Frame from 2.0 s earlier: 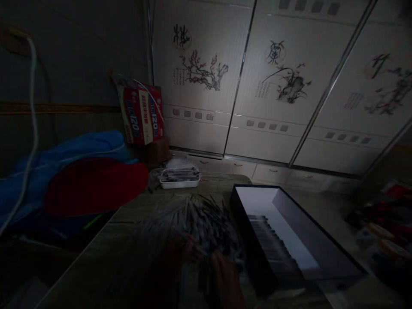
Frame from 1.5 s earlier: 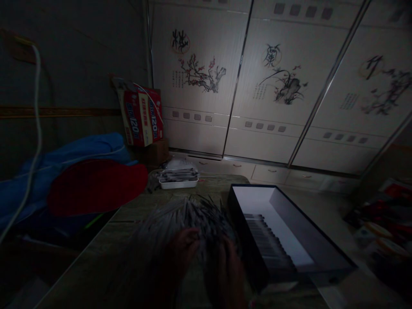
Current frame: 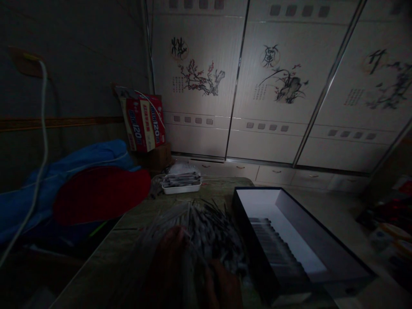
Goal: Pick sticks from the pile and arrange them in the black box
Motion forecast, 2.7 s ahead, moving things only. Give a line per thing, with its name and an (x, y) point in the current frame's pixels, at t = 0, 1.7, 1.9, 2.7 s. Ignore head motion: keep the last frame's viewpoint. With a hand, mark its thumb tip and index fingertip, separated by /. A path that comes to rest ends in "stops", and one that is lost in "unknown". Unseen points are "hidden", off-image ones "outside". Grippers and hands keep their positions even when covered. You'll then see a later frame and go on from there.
translucent gray stick: (195, 249) (264, 199) (258, 215) hidden
left hand: (184, 228)/(188, 236) (189, 244)/(193, 242) unknown
right hand: (207, 270)/(201, 270) (278, 204)/(275, 204) (263, 215)/(263, 209) (253, 213)/(253, 208)

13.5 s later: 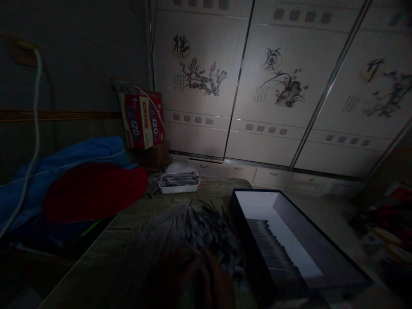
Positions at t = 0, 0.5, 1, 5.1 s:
translucent gray stick: (196, 254) (238, 229) (229, 232) (258, 219)
right hand: (205, 270)/(203, 253) (240, 250)/(232, 249) (233, 252)/(226, 246) (259, 218)/(259, 211)

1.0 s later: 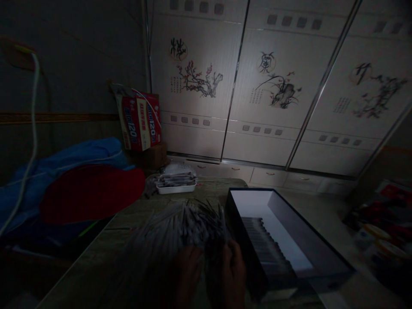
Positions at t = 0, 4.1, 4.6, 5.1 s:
translucent gray stick: (224, 228) (253, 217) (253, 218) hidden
right hand: (227, 247)/(221, 242) (254, 216)/(254, 209) (254, 219)/(255, 213) (251, 196)/(248, 192)

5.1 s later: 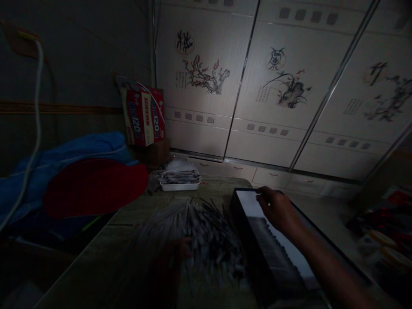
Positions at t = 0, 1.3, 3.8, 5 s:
left hand: (186, 249)/(184, 240) (185, 239)/(190, 239) (185, 254)/(194, 245) (188, 239)/(191, 244)
right hand: (258, 197)/(255, 193) (220, 251)/(218, 256) (225, 269)/(219, 263) (214, 271)/(210, 260)

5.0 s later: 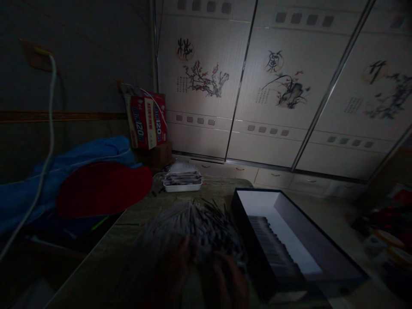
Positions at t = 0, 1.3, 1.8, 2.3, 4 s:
translucent gray stick: hidden (180, 237) (181, 238) (181, 238) (192, 248)
left hand: (192, 236)/(194, 240) (187, 232)/(187, 237) (185, 232)/(187, 238) (186, 236)/(187, 239) (200, 249)/(200, 251)
right hand: (217, 265)/(213, 256) (227, 262)/(215, 250) (222, 266)/(212, 256) (218, 257)/(212, 257) (211, 264)/(208, 265)

